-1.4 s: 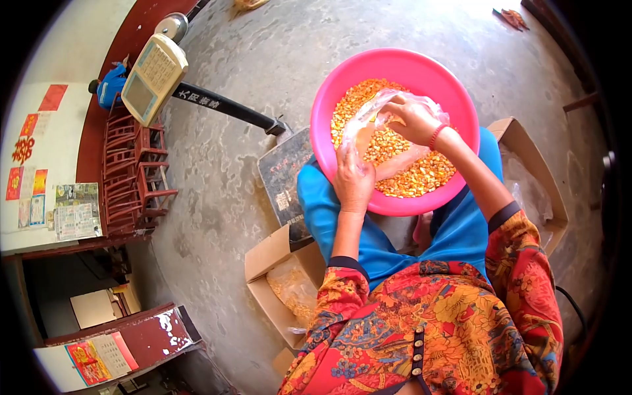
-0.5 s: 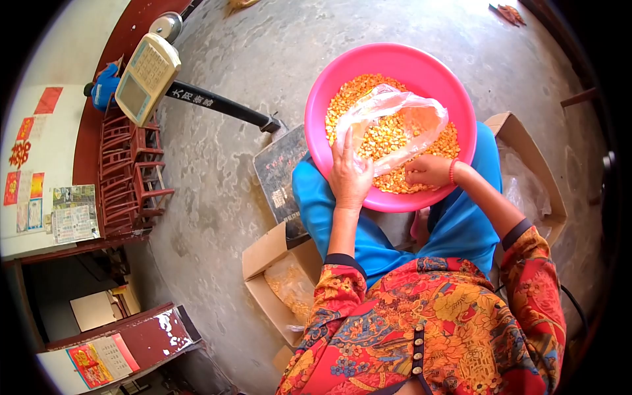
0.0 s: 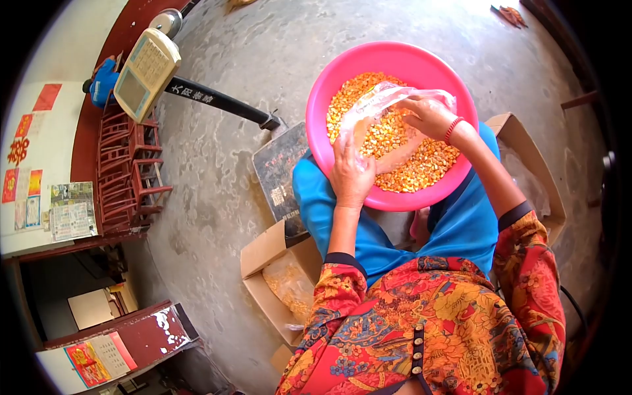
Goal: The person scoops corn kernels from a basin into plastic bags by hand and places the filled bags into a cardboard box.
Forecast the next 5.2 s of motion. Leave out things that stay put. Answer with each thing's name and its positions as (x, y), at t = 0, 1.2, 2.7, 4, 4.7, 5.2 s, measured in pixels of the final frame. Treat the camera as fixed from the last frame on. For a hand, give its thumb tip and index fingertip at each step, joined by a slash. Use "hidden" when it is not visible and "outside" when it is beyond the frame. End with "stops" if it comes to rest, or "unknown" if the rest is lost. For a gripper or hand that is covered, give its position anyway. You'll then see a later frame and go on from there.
left hand: (371, 158)/(349, 126) (373, 160)/(357, 127) outside outside/(63, 326) (367, 146)/(337, 126) (356, 147)/(344, 135)
right hand: (402, 111)/(403, 108) (394, 138)/(390, 134) (413, 181)/(413, 179) (413, 181)/(412, 178) (412, 144)/(411, 151) (420, 153)/(424, 160)

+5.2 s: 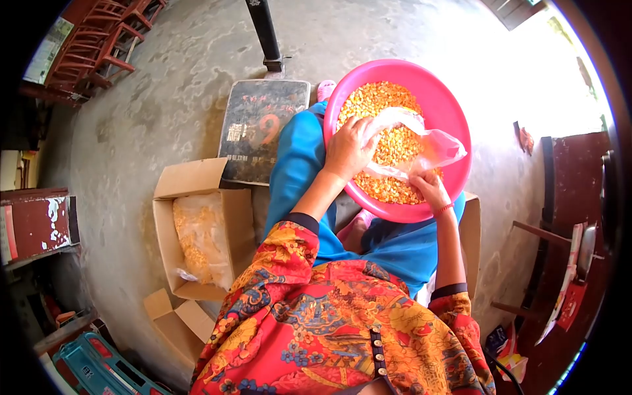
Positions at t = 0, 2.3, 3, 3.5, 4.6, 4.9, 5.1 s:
clear plastic bag: (407, 145) (408, 150) (410, 151) (409, 151) (403, 141) (415, 132) (407, 137)
right hand: (411, 177)/(410, 185) (402, 186)/(401, 190) unknown

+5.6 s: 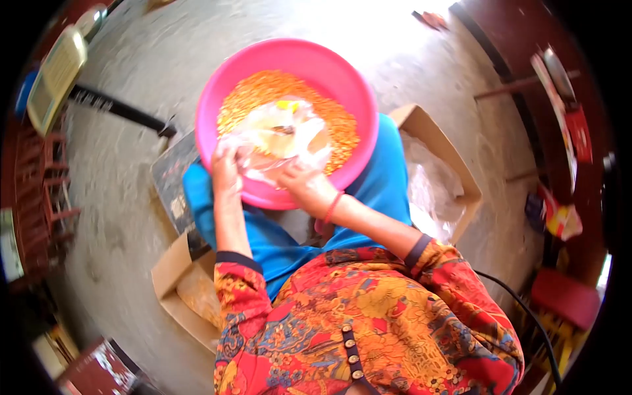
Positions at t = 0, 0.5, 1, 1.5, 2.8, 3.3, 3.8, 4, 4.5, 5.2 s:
clear plastic bag: (278, 138) (289, 128) (288, 129) (304, 139) (290, 81) (303, 72) (288, 84) (284, 86) (287, 81) (289, 87)
left hand: (236, 142)/(239, 137) (242, 131)/(249, 132) (243, 130)/(248, 128) (270, 151)/(266, 141) (252, 75)/(255, 74) (254, 71)/(261, 51) (257, 95)/(248, 60) (255, 87)/(242, 58) (253, 86)/(248, 58) (266, 104)/(263, 66)
right hand: (289, 189)/(280, 182) (315, 137)/(310, 136) (319, 155)/(320, 156) (302, 173)/(303, 171) (278, 96)/(272, 88) (278, 88)/(273, 74) (285, 101)/(271, 98) (288, 109)/(280, 106) (297, 84)/(277, 70) (308, 115)/(298, 111)

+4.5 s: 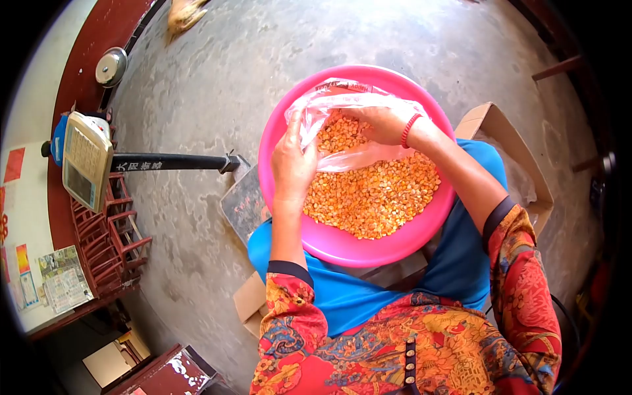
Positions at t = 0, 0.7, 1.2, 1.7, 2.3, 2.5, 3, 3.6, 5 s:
clear plastic bag: (354, 125) (357, 130) (362, 129) stops
handful of yellow corn kernels: hidden hidden hidden hidden (355, 204) (353, 173) (360, 201) (365, 221) hidden
left hand: (315, 138)/(301, 106) (335, 155)/(320, 111) (340, 152)/(331, 110) (336, 151)/(326, 115) (333, 150)/(324, 115) (334, 153)/(325, 117) (330, 149)/(327, 116) stops
right hand: (365, 126)/(338, 111) (383, 161)/(371, 155) (366, 95)/(369, 88) (350, 216)/(345, 212) (335, 198)/(336, 210) (334, 164)/(336, 177) (352, 186)/(349, 187) (362, 230)/(366, 223) (355, 213)/(349, 209)

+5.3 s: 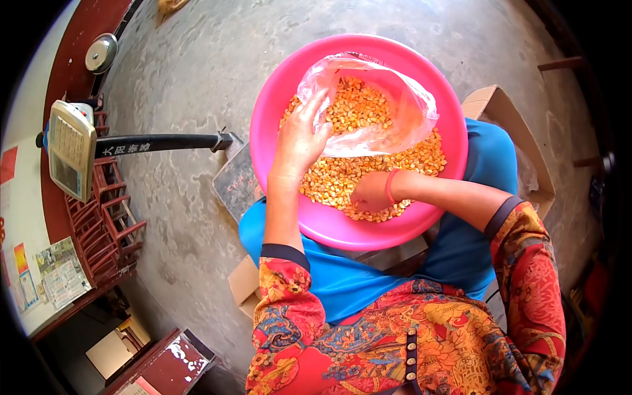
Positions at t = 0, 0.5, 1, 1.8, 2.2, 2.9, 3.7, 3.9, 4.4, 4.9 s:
clear plastic bag: (366, 105) (368, 104) (366, 105) (366, 105) (367, 105) (354, 108) (364, 104) (365, 106) (356, 107) (362, 109)
handful of yellow corn kernels: (363, 200) (369, 125) (367, 162) (364, 204) (359, 128) (357, 141) (355, 156) (356, 110) (363, 163) (366, 202)
right hand: (362, 206)/(366, 201) (345, 108)/(340, 122) (351, 194)/(346, 195) (348, 211)/(355, 215) (338, 113)/(332, 125) (353, 193)/(344, 187) (332, 145)/(329, 156) (339, 98)/(329, 94) (352, 190)/(345, 187) (352, 211)/(352, 208)

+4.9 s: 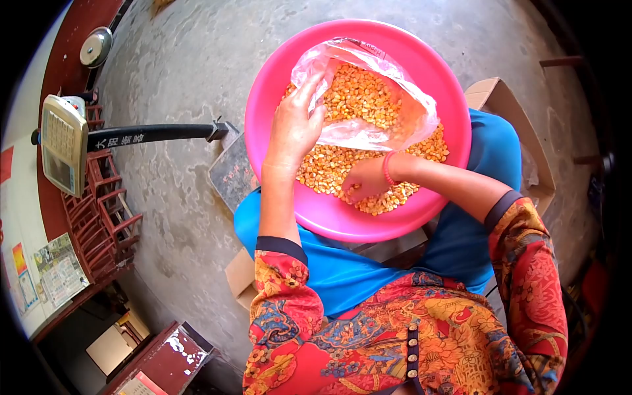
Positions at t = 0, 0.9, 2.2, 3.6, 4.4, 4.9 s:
clear plastic bag: (362, 96) (361, 76) (355, 88) stops
handful of yellow corn kernels: (365, 193) hidden hidden (355, 185) (362, 105) hidden
left hand: (321, 107)/(320, 75) (311, 90)/(306, 57) (318, 97)/(310, 71) (313, 95)/(311, 71) (320, 97)/(314, 73) (316, 93)/(311, 69)
right hand: (351, 201)/(351, 199) (377, 80)/(357, 43) (344, 188)/(341, 179) (353, 196)/(345, 184) (338, 80)/(329, 85) (346, 191)/(337, 188)

